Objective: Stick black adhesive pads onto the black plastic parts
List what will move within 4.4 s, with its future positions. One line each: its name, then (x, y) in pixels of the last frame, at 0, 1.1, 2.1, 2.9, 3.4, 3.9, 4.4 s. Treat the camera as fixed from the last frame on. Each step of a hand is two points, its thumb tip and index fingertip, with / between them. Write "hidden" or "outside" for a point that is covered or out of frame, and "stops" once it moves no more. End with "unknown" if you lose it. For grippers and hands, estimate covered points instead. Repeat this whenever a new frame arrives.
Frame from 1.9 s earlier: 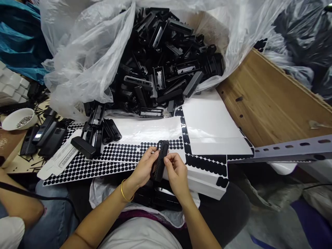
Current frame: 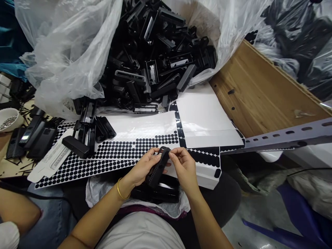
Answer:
black plastic part: (107, 127) (107, 127) (107, 127) (144, 145) (156, 155) (159, 155) (160, 153)
left hand: (163, 154)/(164, 152) (164, 161)/(163, 157) (139, 145)/(137, 139) (146, 143)/(147, 145) (157, 151)/(157, 152) (159, 150)/(159, 152) (160, 152)/(161, 148)
right hand: (170, 152)/(171, 154) (168, 154)/(167, 158) (169, 152)/(168, 154) (157, 152)/(157, 155) (161, 153)/(161, 157) (169, 156)/(168, 159) (198, 172)/(198, 176)

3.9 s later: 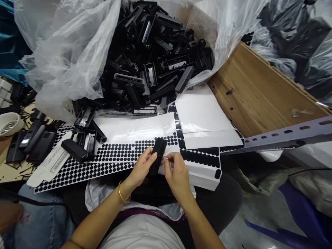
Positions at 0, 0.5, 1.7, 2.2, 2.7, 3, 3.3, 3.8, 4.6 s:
black plastic part: (157, 156) (158, 155) (159, 157) (158, 155) (159, 170) hidden hidden hidden hidden
black plastic part: hidden hidden hidden hidden hidden hidden hidden (128, 133) (156, 158)
bunch of black plastic parts: (84, 135) (84, 135) (84, 135) (84, 135) (84, 135) (86, 129) (105, 117) (112, 115) (112, 115)
left hand: (158, 152)/(158, 154) (159, 153)/(160, 149) (159, 157)/(158, 147) (164, 167)/(159, 146) (154, 173)/(156, 155) (103, 134)/(79, 128) (122, 133)/(118, 127) (139, 144)/(144, 137) (156, 148)/(156, 149)
right hand: (168, 158)/(167, 160) (197, 173)/(198, 177) (161, 161)/(162, 166) (161, 161)/(162, 166) (172, 159)/(177, 153) (166, 157)/(167, 157) (159, 156)/(157, 158) (154, 157)/(152, 160) (162, 156)/(163, 160)

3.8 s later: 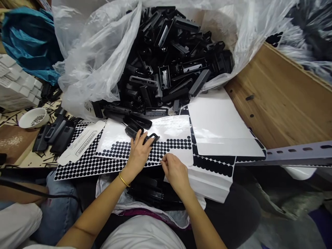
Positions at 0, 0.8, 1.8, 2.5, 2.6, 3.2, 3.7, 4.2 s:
black plastic part: (139, 134) (166, 162) (168, 157) (168, 154) (168, 155) (179, 171) (189, 172) (193, 181)
creased sheet of oval black pads: (210, 175) (210, 175) (211, 176) (211, 167) (211, 167) (216, 165) (225, 164) (233, 166)
left hand: (149, 145)/(154, 139) (167, 151)/(166, 152) (169, 148)/(169, 151) (167, 147)/(170, 146) (167, 147)/(170, 147) (182, 166)/(179, 170) (194, 162)/(189, 167) (196, 183)/(196, 185)
right hand: (163, 160)/(161, 163) (173, 160)/(173, 164) (183, 171)/(184, 167) (199, 174)/(197, 174) (194, 170)/(195, 169) (194, 163)/(191, 160) (205, 165)/(206, 161) (223, 165)/(215, 164)

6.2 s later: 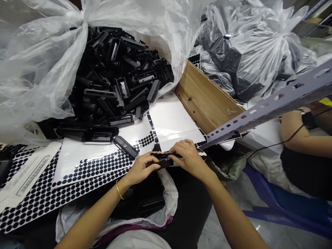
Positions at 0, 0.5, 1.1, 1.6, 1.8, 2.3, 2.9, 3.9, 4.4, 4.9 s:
black plastic part: (162, 163) (163, 167) (160, 164) (164, 167) (167, 168) (160, 183) (138, 173) (138, 166) (137, 170) (138, 170)
left hand: (160, 165)/(162, 166) (161, 167)/(161, 168) (159, 164)/(161, 165) (163, 167)/(166, 167) (165, 170)/(168, 170) (159, 186)/(162, 186) (138, 165)/(141, 163) (137, 167)/(139, 156) (138, 172)/(141, 159) (138, 172)/(141, 159)
right hand: (169, 154)/(170, 155) (171, 155)/(172, 157) (191, 154)/(192, 159) (204, 154)/(205, 158) (204, 153)/(206, 157) (196, 154)/(203, 137) (160, 171)/(157, 174) (148, 169)/(150, 175) (140, 173)/(143, 178) (140, 173)/(142, 178)

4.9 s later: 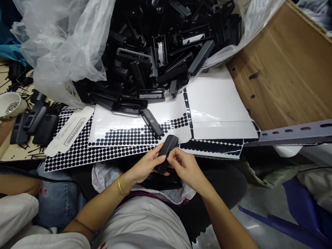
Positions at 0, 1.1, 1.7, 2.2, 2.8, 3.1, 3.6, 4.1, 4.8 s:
black plastic part: (153, 122) (153, 122) (153, 122) (153, 122) (153, 122) (156, 118) (163, 125) (163, 147) (157, 150)
left hand: (168, 156)/(170, 142) (168, 155)/(172, 142) (167, 156)/(170, 141) (168, 162)/(169, 141) (160, 124)/(146, 110) (156, 125)/(152, 109) (168, 133)/(160, 120) (164, 142)/(166, 132) (161, 143)/(161, 140)
right hand: (169, 157)/(171, 163) (168, 157)/(170, 163) (168, 156)/(169, 161) (168, 155)/(167, 158) (162, 140)/(160, 140) (162, 138)/(162, 141) (174, 141)/(174, 145) (168, 144)/(169, 149) (181, 153)/(179, 155)

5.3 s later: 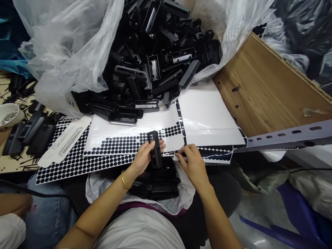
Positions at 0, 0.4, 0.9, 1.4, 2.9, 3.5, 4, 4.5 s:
black plastic part: (155, 149) (161, 155) (163, 152) (169, 155) (154, 173) hidden hidden hidden
black plastic part: (123, 119) (123, 119) (123, 119) (123, 119) (123, 119) (122, 120) (151, 156) (152, 158)
left hand: (156, 140)/(162, 140) (166, 143)/(171, 147) (167, 142)/(173, 144) (174, 144)/(181, 145) (164, 162)/(163, 156) (125, 123)/(127, 120) (153, 144)/(150, 150) (153, 146)/(152, 151)
right hand: (178, 152)/(177, 152) (182, 152)/(180, 151) (183, 163)/(180, 163) (171, 168)/(168, 172) (165, 159)/(166, 161) (160, 144)/(158, 144) (158, 149)/(159, 152) (157, 155)/(157, 160)

